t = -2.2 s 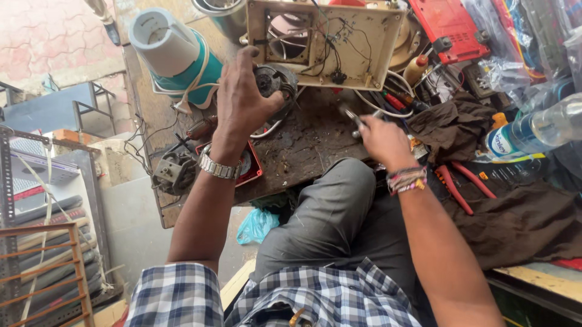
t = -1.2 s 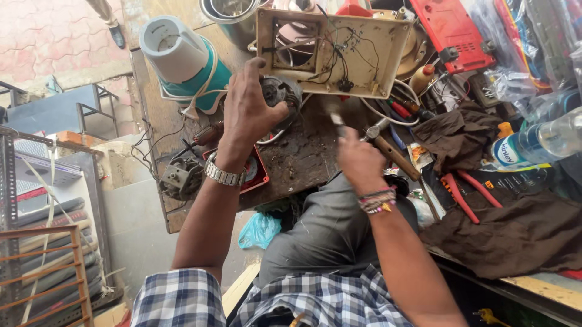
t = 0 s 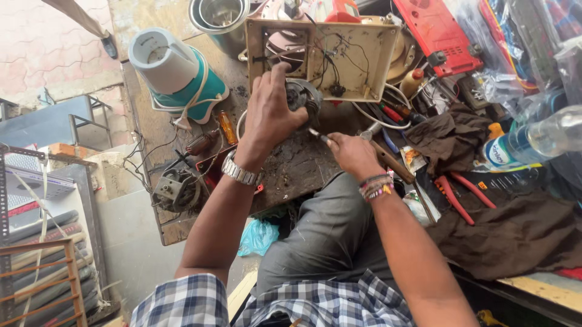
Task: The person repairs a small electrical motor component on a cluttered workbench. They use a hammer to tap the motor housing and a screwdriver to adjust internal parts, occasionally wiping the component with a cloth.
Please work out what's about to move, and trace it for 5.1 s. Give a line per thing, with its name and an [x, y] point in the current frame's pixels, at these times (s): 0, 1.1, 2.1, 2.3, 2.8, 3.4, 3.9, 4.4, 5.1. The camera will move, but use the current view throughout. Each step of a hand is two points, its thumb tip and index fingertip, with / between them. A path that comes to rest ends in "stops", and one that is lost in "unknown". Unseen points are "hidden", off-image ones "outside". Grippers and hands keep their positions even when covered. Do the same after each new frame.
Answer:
round grey metal motor housing: [301, 99] [320, 108] [289, 99] [292, 97] [297, 96] [313, 102] [326, 127] [321, 125] [317, 129]
small paint brush: [319, 135] [296, 187] [312, 148] [305, 140] [285, 167] [303, 167] [380, 132] [338, 136] [312, 148]
left hand: [303, 111]/[287, 65] [317, 123]/[312, 86] [289, 110]/[275, 68] [292, 108]/[278, 66] [294, 107]/[284, 63] [310, 115]/[302, 71] [324, 147]/[318, 101] [321, 141]/[314, 98] [268, 133]/[257, 89]
right hand: [330, 142]/[332, 137] [309, 206]/[313, 197] [320, 162]/[327, 163] [315, 158]/[325, 162] [301, 177]/[305, 177] [316, 178]/[322, 171] [385, 152]/[394, 137] [346, 139]/[349, 129] [329, 170]/[330, 155]

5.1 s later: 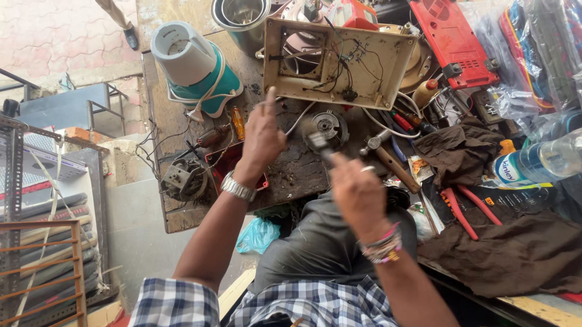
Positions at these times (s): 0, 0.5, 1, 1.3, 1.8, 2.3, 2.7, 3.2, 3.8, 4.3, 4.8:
small paint brush: [321, 144] [314, 163] [335, 162] stops
black-handled screwdriver: [416, 122] [416, 122] [417, 113] [433, 107] [450, 124] [439, 138] [484, 80] [362, 130] [365, 122] [376, 121] [364, 125]
small brown cloth: [459, 152] [459, 152] [459, 152] [446, 136] stops
left hand: [277, 130]/[269, 85] [272, 125]/[271, 106] [335, 139]/[309, 93] [332, 136]/[306, 101] [334, 137]/[313, 110] [334, 137]/[312, 110] [334, 139]/[314, 110] [338, 138]/[318, 108] stops
right hand: [334, 169]/[337, 154] [343, 170]/[348, 158] [427, 123]/[427, 115] [437, 120]/[448, 104] [456, 142]/[469, 120] [440, 150]/[448, 141] [452, 82]/[463, 70] [375, 165]/[373, 144] [382, 146]/[375, 132] [385, 139]/[384, 126] [377, 144]/[376, 130]

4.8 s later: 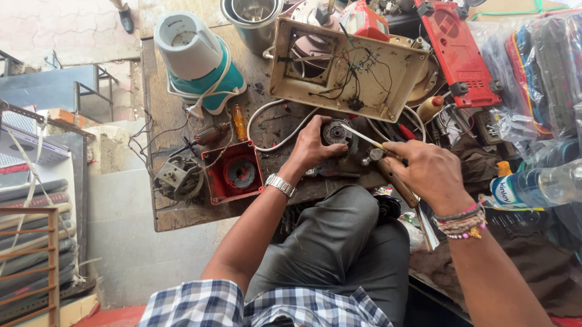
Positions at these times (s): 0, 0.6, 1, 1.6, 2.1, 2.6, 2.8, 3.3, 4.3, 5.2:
round grey metal motor housing: [338, 134] [338, 133] [339, 127] [336, 131] [338, 134] [339, 131] [340, 132] [338, 132] [337, 130] [331, 150]
black-handled screwdriver: [383, 148] [376, 165] [373, 161] [368, 165] [357, 168] [361, 167] [373, 167] [370, 160] [376, 166] [363, 154]
left hand: [346, 149]/[329, 120] [344, 146]/[328, 118] [343, 145]/[328, 117] [342, 145]/[325, 117] [348, 148]/[321, 127] [350, 146]/[321, 128] [350, 145]/[323, 126] [348, 145]/[323, 127] [345, 142]/[321, 123] [350, 170]/[305, 129]
right hand: [386, 162]/[386, 147] [375, 173]/[376, 162] [374, 175]/[376, 162] [368, 175]/[370, 161] [355, 178]/[363, 168] [357, 179]/[366, 174] [369, 175]/[376, 168] [374, 173]/[376, 162] [374, 172]/[377, 159] [367, 171]/[367, 153]

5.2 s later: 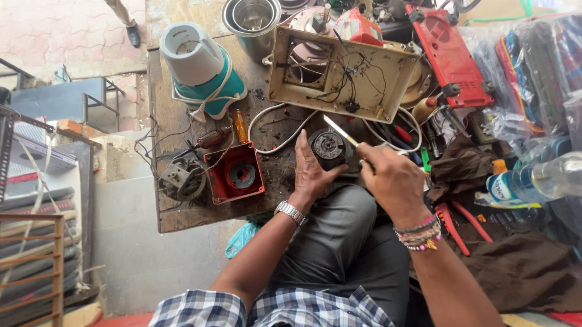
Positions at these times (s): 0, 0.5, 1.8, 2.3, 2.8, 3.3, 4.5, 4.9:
round grey metal motor housing: [328, 146] [321, 132] [310, 130] [342, 143] [346, 141] [345, 138] [338, 143] [335, 151]
black-handled screwdriver: [358, 145] [397, 134] [358, 145] [404, 146] [402, 131] [401, 122] [346, 103] [326, 122]
left hand: [347, 165]/[303, 126] [313, 129]/[316, 126] [290, 119]/[311, 125] [345, 174]/[317, 120] [345, 160]/[336, 131] [343, 159]/[333, 138] [341, 158]/[337, 134] [338, 156]/[331, 138]
right hand: [363, 161]/[362, 144] [393, 149]/[405, 132] [361, 158]/[363, 142] [406, 158]/[423, 147] [391, 143]/[413, 116] [395, 136]/[437, 110] [334, 122]/[340, 87] [322, 134]/[317, 105]

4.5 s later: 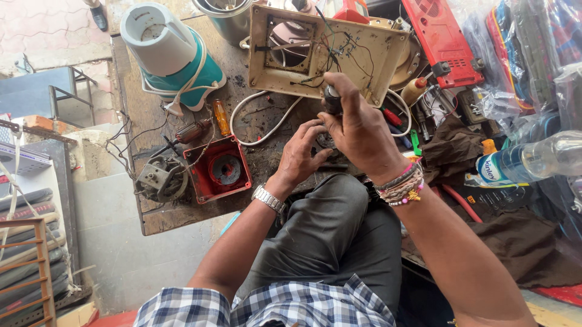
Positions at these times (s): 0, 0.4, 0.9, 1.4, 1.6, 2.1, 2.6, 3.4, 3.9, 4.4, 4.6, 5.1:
black-handled screwdriver: [332, 102] [310, 124] [365, 126] [409, 123] [477, 135] [464, 160] [434, 126] stops
small brown cloth: [452, 148] [452, 148] [452, 148] [452, 148] [452, 148] [452, 148] [452, 148] [463, 90] [276, 106] [326, 137] [437, 130] [477, 151]
left hand: [331, 152]/[325, 127] [327, 149]/[319, 131] [330, 153]/[319, 121] [322, 136]/[323, 128] [306, 125]/[302, 119] [279, 109]/[268, 112] [269, 109]/[271, 95] [265, 89]/[272, 90] [247, 108]/[271, 94] [272, 134]/[294, 128] [266, 128]/[264, 117] [246, 117]/[239, 129]
right hand: [320, 118]/[325, 80] [308, 132]/[300, 102] [356, 124]/[378, 93] [403, 107]/[466, 78] [456, 107]/[525, 92] [457, 147]/[491, 153] [434, 164]/[444, 154] [444, 128]/[453, 134] [270, 107]/[271, 80] [331, 150]/[314, 134] [428, 156]/[426, 129] [401, 151]/[401, 138]

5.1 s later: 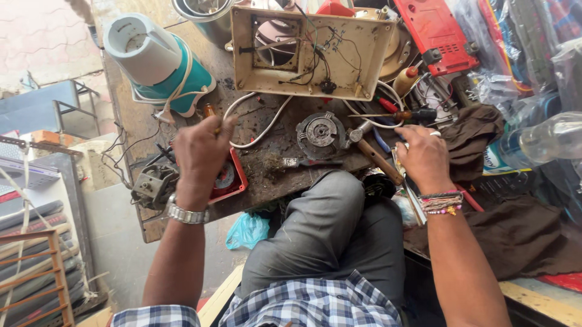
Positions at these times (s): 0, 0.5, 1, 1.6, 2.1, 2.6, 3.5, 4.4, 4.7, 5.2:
orange-handled screwdriver: [209, 112] [209, 112] [249, 113] [336, 116] [322, 105] [315, 105] [309, 118] hidden hidden [322, 99]
left hand: [235, 121]/[230, 134] [247, 187]/[225, 125] [223, 115]/[198, 95] [349, 123]/[337, 88] [322, 129]/[325, 120] [321, 129]/[321, 124] [324, 134]/[321, 128] [323, 136]/[322, 130] [322, 140]/[319, 135] [328, 165]/[294, 132]
right hand: [397, 145]/[397, 131] [339, 183]/[335, 168] [301, 204]/[294, 191] [342, 114]/[337, 86] [321, 109]/[314, 76] [313, 107]/[308, 74] [323, 80]/[305, 94] [331, 76]/[327, 85] [314, 104]/[319, 118] [338, 67]/[333, 63]

